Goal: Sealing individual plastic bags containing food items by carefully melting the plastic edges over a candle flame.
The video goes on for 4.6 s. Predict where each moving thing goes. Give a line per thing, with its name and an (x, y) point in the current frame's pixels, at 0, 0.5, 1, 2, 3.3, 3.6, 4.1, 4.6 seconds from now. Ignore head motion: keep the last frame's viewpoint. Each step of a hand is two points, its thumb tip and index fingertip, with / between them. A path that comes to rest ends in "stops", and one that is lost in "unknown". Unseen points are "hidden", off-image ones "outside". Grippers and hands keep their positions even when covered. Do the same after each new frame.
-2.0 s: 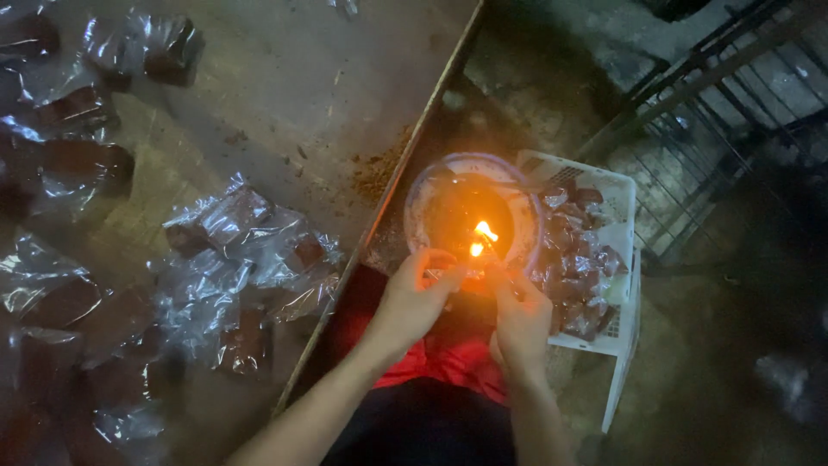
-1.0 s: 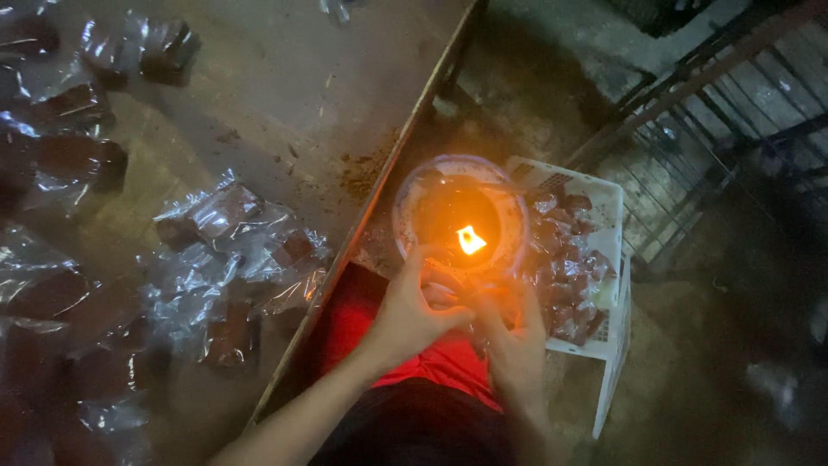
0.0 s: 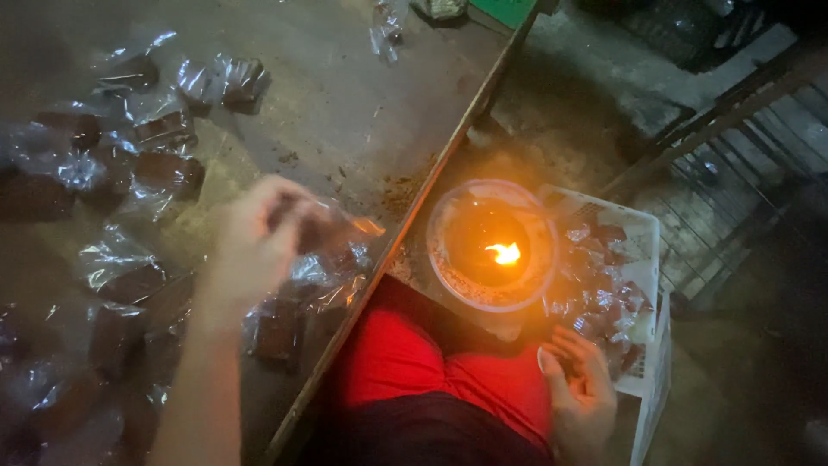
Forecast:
brown food block in clear bag: (317, 230) (473, 371) (461, 324) (463, 327) (476, 343) hidden hidden hidden
brown food block in clear bag: (332, 247) (332, 247) (332, 247) (332, 247) (332, 247) (332, 247) (329, 249) (347, 214)
left hand: (312, 208)/(326, 209) (464, 329)/(493, 334) (456, 296)/(462, 293) (433, 276)/(438, 275) (460, 303)/(457, 280) (295, 226)/(301, 194) (336, 246)/(327, 201) (366, 229)/(332, 194)
right hand: (544, 356)/(552, 333) (494, 343)/(482, 351) (490, 331)/(488, 302) (476, 311)/(481, 314) (473, 333)/(480, 320) (596, 354)/(619, 345) (554, 343)/(562, 332) (517, 344)/(529, 318)

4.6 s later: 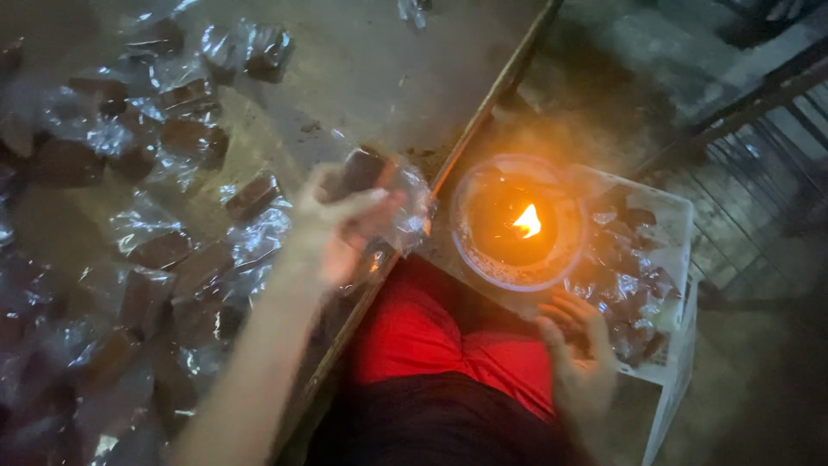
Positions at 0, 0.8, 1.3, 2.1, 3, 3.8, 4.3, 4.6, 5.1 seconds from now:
brown food block in clear bag: (370, 181) (511, 323) (495, 326) (485, 308) (481, 306) (502, 290) (502, 307) hidden hidden
brown food block in clear bag: (299, 301) (299, 301) (299, 301) (299, 301) (299, 301) (299, 301) (299, 301) (292, 300) (279, 298)
left hand: (388, 199)/(354, 163) (515, 308)/(513, 310) (495, 274)/(492, 277) (492, 272)/(479, 254) (468, 251)/(469, 256) (504, 284)/(494, 269) (491, 296)/(493, 274) (330, 291)/(368, 254) (294, 323)/(281, 295)
right hand: (539, 322)/(553, 296) (523, 296)/(523, 298) (522, 300)/(524, 291) (511, 306)/(506, 298) (494, 295)/(482, 300) (516, 274)/(514, 281) (520, 301)/(526, 298) (623, 333)/(646, 328) (593, 333)/(601, 319)

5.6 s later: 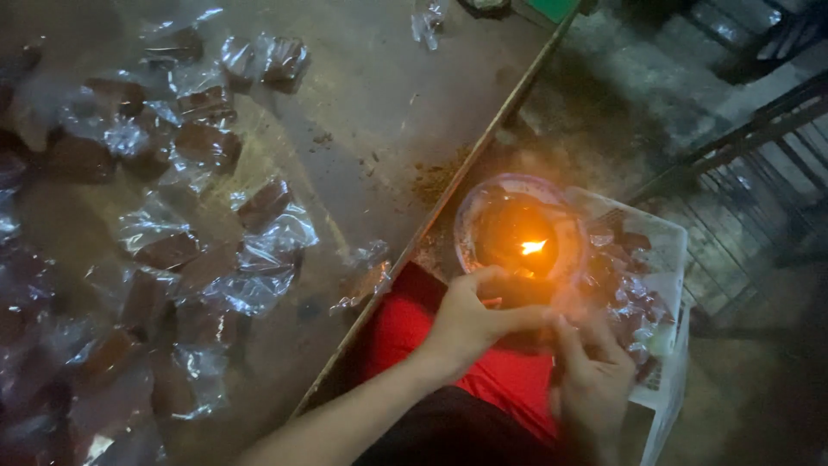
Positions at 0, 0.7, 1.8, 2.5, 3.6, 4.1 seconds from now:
brown food block in clear bag: (524, 317) (516, 336) (506, 309) (511, 309) hidden hidden
brown food block in clear bag: (263, 206) (263, 206) (263, 206) (263, 206) (273, 200) (266, 184)
brown food block in clear bag: (254, 281) (254, 281) (254, 281) (254, 281) (254, 281) (271, 269)
left hand: (544, 316)/(528, 282) (516, 319)/(524, 319) (475, 261)/(476, 261) (505, 293)/(491, 281) (283, 214)/(270, 162) (281, 286)/(272, 226)
right hand: (553, 318)/(549, 313) (540, 311)/(557, 298) (528, 279)/(528, 280) (526, 275)/(527, 280) (613, 369)/(627, 364) (580, 354)/(584, 345)

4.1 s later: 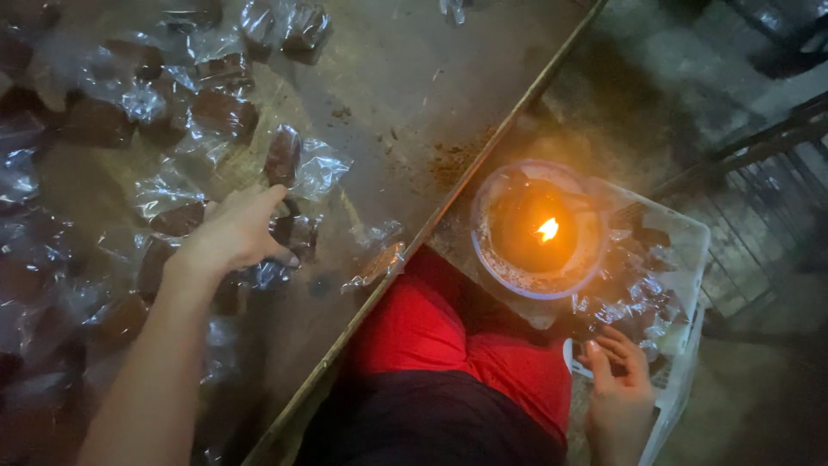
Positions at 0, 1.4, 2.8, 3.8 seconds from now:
brown food block in clear bag: (287, 241) (541, 298) (539, 281) (606, 354)
left hand: (296, 259)/(289, 198) (516, 259)/(519, 269) (544, 284)/(529, 265) (522, 272)/(520, 259)
right hand: (594, 345)/(599, 336) (572, 300)/(585, 271) (538, 253)/(549, 256) (606, 355)/(624, 339)

